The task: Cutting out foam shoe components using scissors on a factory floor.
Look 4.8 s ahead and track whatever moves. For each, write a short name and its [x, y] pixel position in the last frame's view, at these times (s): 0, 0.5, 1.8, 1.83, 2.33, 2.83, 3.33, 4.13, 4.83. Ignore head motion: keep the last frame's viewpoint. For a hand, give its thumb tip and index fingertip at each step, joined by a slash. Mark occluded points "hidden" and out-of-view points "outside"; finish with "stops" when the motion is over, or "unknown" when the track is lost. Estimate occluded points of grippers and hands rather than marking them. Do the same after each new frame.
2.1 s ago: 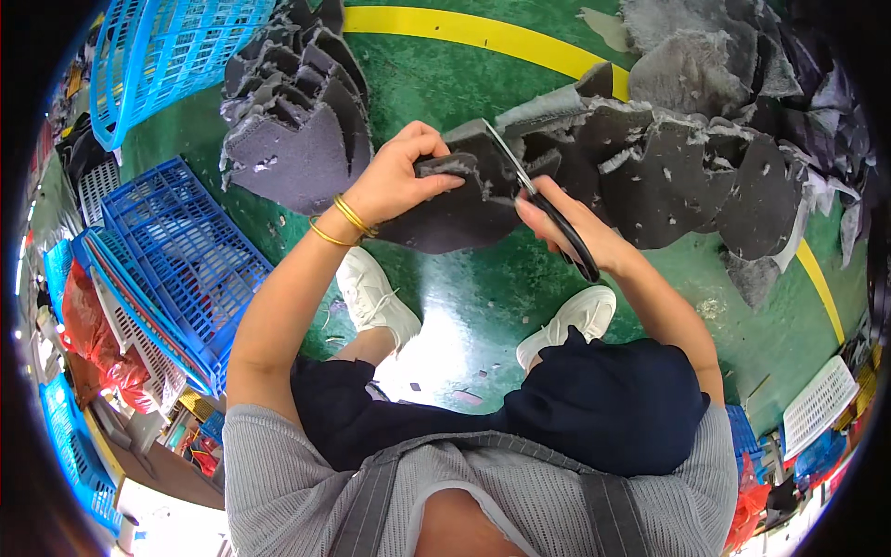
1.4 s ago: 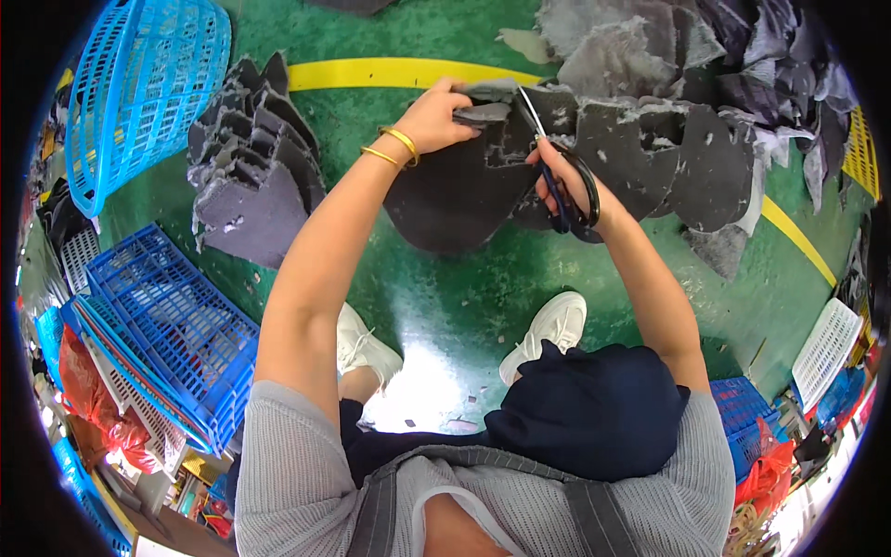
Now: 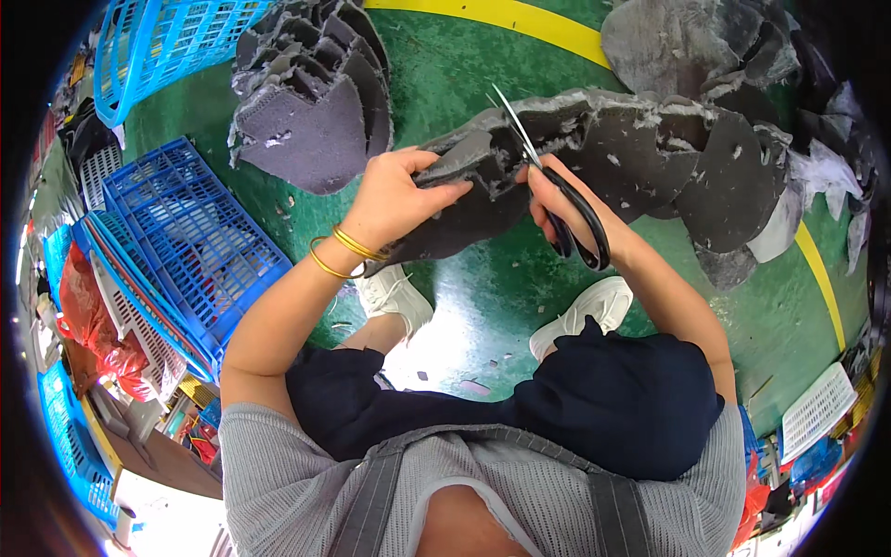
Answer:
black-handled scissors: [546, 174] [548, 200] [559, 212] [559, 216] [519, 176] [607, 157] [587, 192] [646, 156] [594, 213]
long chain of linked gray foam pieces: [647, 156] [636, 141] [636, 170] [634, 172] [640, 168] [697, 165] [689, 169] [713, 157] [675, 175]
bunch of gray foam shoe cutouts: [452, 195] [320, 148] stops
bunch of gray foam shoe cutouts: hidden hidden [460, 199] [459, 201] [453, 222] [546, 171] [536, 190] [562, 154] [542, 206]
left hand: [461, 188]/[448, 182] [321, 139]/[308, 105] [474, 156]/[458, 122] [472, 154]/[457, 121] [471, 169]/[454, 145] [520, 148]/[526, 115] [519, 180]/[504, 151] [570, 124]/[565, 98] [489, 213]/[492, 179]
right hand: [530, 172]/[520, 187] [538, 220]/[539, 196] [546, 220]/[541, 209] [547, 224]/[542, 212] [497, 194]/[517, 166] [589, 163]/[603, 162] [572, 201]/[575, 191] [642, 147]/[631, 172] [586, 221]/[581, 232]

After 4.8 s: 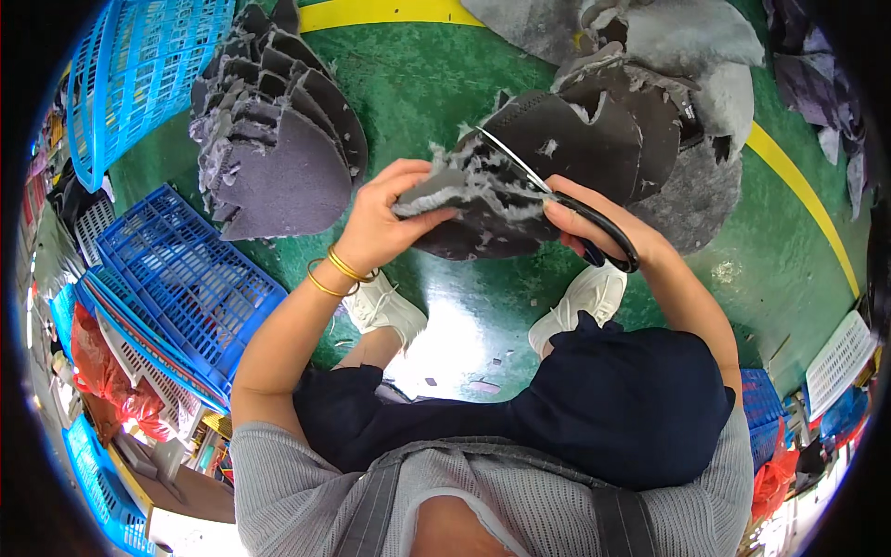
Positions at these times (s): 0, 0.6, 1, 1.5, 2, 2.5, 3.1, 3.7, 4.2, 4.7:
black-handled scissors: [557, 198] [510, 201] [514, 188] [513, 188] [511, 181] [570, 180] [735, 24] hidden outside hidden
long chain of linked gray foam pieces: [633, 142] [598, 135] [604, 116] [593, 109] [586, 102] [590, 110] [608, 102] [513, 123] [443, 162] [704, 228]
bunch of gray foam shoe cutouts: [471, 209] [444, 229] [413, 214] [419, 211] [417, 208] [271, 211] stops
left hand: [446, 216]/[443, 181] [421, 244]/[416, 219] [397, 237]/[402, 223] [407, 231]/[415, 217] [400, 231]/[412, 213] [237, 223]/[194, 201] [477, 125]/[457, 58] [423, 355]/[411, 342] [406, 423]/[411, 412] [423, 363]/[429, 339]
right hand: [545, 209]/[548, 220] [502, 224]/[497, 203] [512, 224]/[500, 180] [516, 230]/[496, 164] [515, 225]/[497, 158] [554, 219]/[547, 155] [706, 8]/outside unknown

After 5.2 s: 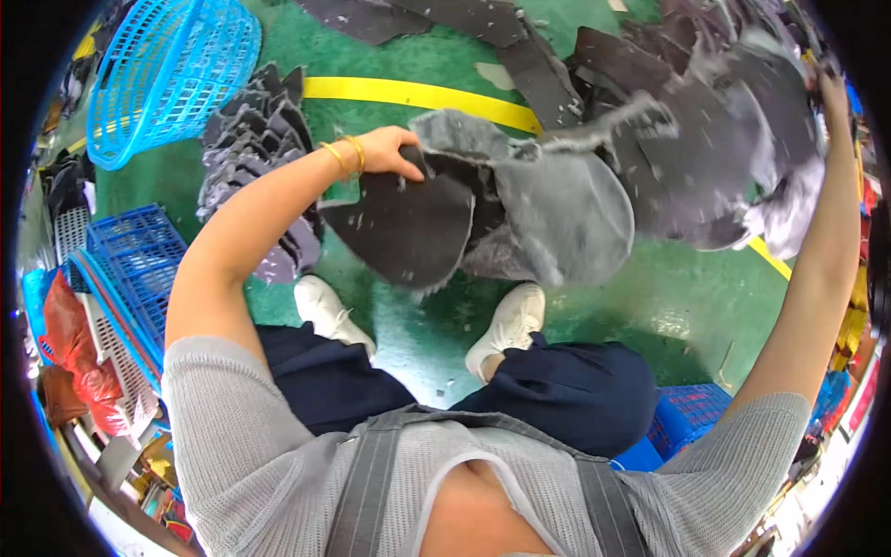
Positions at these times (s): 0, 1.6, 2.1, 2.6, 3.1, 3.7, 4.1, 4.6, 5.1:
black-handled scissors: [821, 72] hidden [446, 234] [400, 209] [461, 219] [460, 210] [482, 225] [447, 244] [438, 227]
long chain of linked gray foam pieces: [585, 195] [548, 249] [491, 200] [478, 193] [530, 203] [534, 190] [575, 209] [545, 210] [556, 220]
bunch of gray foam shoe cutouts: hidden hidden [382, 212] [367, 216] [396, 213] [383, 220] [407, 215] [376, 238] [368, 254]
left hand: [422, 181]/[422, 161] [416, 209]/[419, 183] [392, 174]/[393, 158] [377, 185]/[380, 180] [427, 181]/[421, 167] [382, 207]/[402, 172] [444, 186]/[443, 174] [388, 215]/[388, 204] [376, 235]/[373, 224]

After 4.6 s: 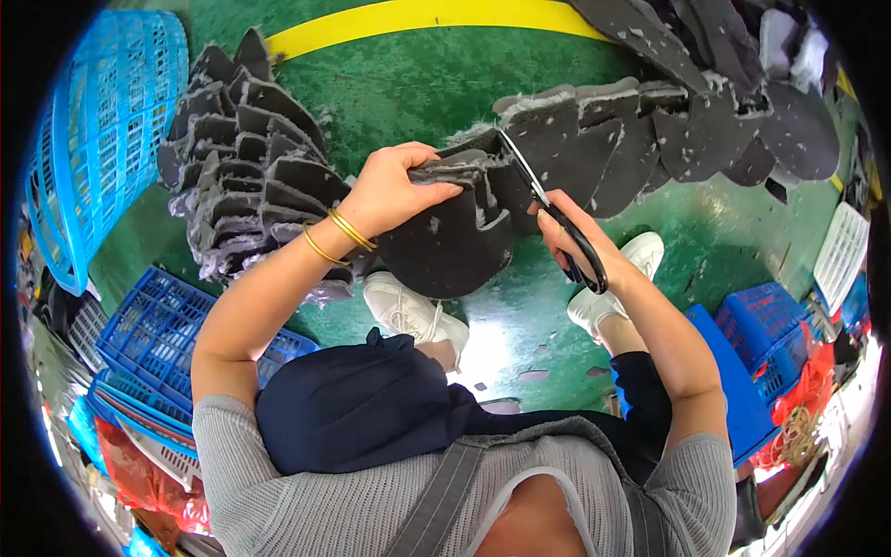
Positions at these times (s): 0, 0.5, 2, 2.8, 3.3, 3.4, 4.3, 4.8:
black-handled scissors: [548, 209] [528, 189] [574, 156] [556, 182] [579, 192] [568, 176] [617, 175] [620, 175]
long chain of linked gray foam pieces: [647, 139] [642, 141] [642, 141] [668, 139] [688, 143] [686, 144] [701, 136] [699, 139]
bunch of gray foam shoe cutouts: [445, 226] [441, 251] [313, 249] stops
bunch of dark gray foam shoe cutouts: hidden hidden [495, 164] [496, 218] [503, 206] [499, 208] [544, 184] [559, 186]
left hand: [454, 190]/[444, 173] [447, 224]/[431, 206] [268, 239]/[258, 205] [514, 173]/[494, 169] [519, 199]/[489, 184] [518, 197]/[487, 180] [552, 161]/[542, 150] [558, 157]/[552, 144]
right hand: [536, 216]/[533, 217] [518, 194]/[513, 200] [565, 152]/[562, 170] [554, 191]/[541, 184] [583, 211]/[560, 190] [572, 194]/[553, 182] [610, 187]/[595, 178] [614, 190]/[604, 170]

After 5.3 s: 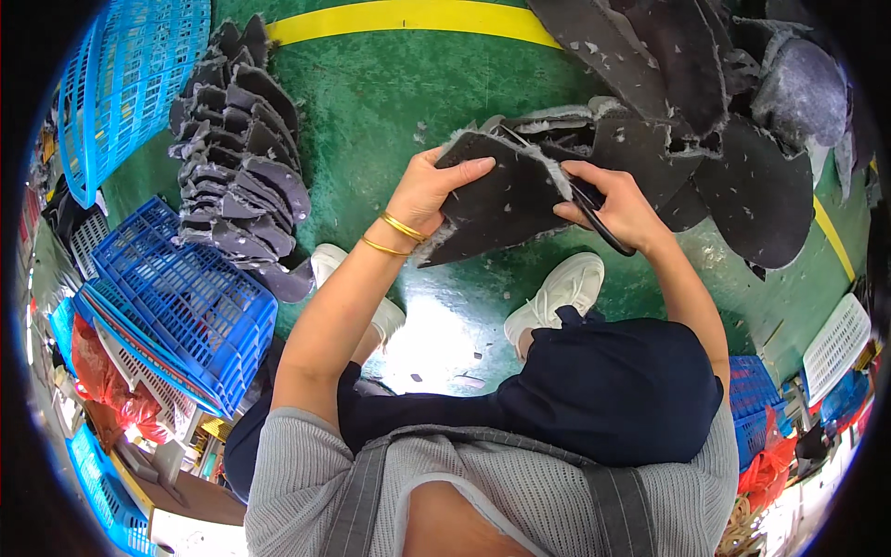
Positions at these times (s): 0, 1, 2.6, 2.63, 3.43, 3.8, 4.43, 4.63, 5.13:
black-handled scissors: [571, 189] [564, 189] [612, 189] [611, 191] [640, 197] [628, 192] [529, 232] [531, 246] [512, 229]
long chain of linked gray foam pieces: [661, 164] [672, 169] [697, 174] [697, 174] [675, 194] [705, 185] [642, 186] [635, 185] [645, 186]
bunch of dark gray foam shoe cutouts: [490, 195] [509, 206] [509, 189] [509, 190] [467, 288] [516, 186] [432, 239] [415, 231] [413, 246]
left hand: [490, 165]/[492, 155] [517, 181]/[517, 172] [522, 152]/[514, 135] [518, 157]/[508, 141] [416, 302]/[430, 270] [533, 153]/[522, 128] [417, 247]/[411, 220] [404, 235]/[401, 205] [395, 271]/[425, 247]
right hand: [560, 210]/[564, 170] [552, 202]/[549, 183] [609, 190]/[597, 196] [605, 193]/[594, 199] [631, 205]/[632, 187] [621, 207]/[609, 193] [525, 259]/[515, 233] [526, 270]/[514, 243] [504, 253]/[493, 226]

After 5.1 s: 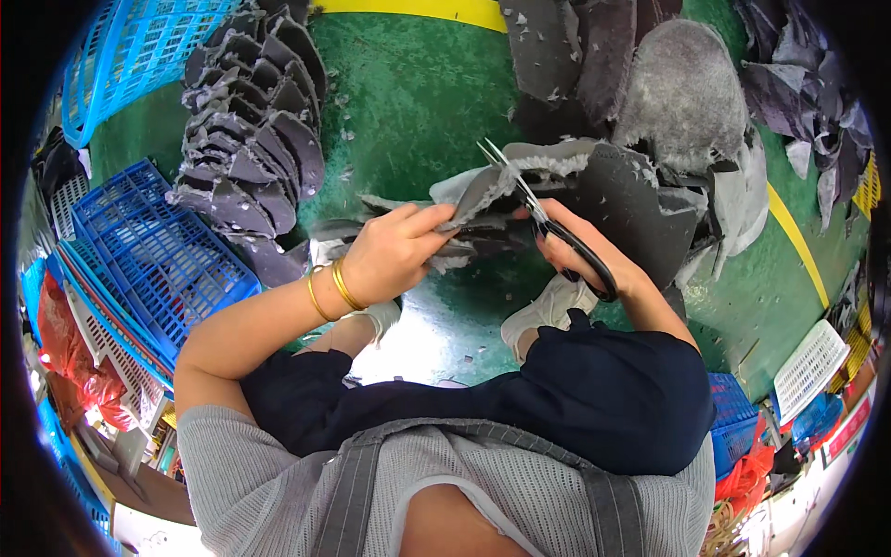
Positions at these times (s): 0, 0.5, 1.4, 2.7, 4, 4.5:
black-handled scissors: [544, 220] [559, 200] [737, 229] hidden [592, 82] [820, 316]
long chain of linked gray foam pieces: [654, 198] [633, 150] [633, 150] [637, 198] [479, 186] [560, 226]
bunch of dark gray foam shoe cutouts: [439, 230] [281, 274] [221, 207] stops
left hand: [412, 255]/[450, 232] [273, 251]/[275, 230] [268, 196]/[245, 160] [345, 310]/[344, 294] [222, 330]/[215, 319] [207, 281]/[206, 276]
right hand: [539, 240]/[522, 217] [560, 205]/[538, 195] [713, 209]/[732, 191] unknown

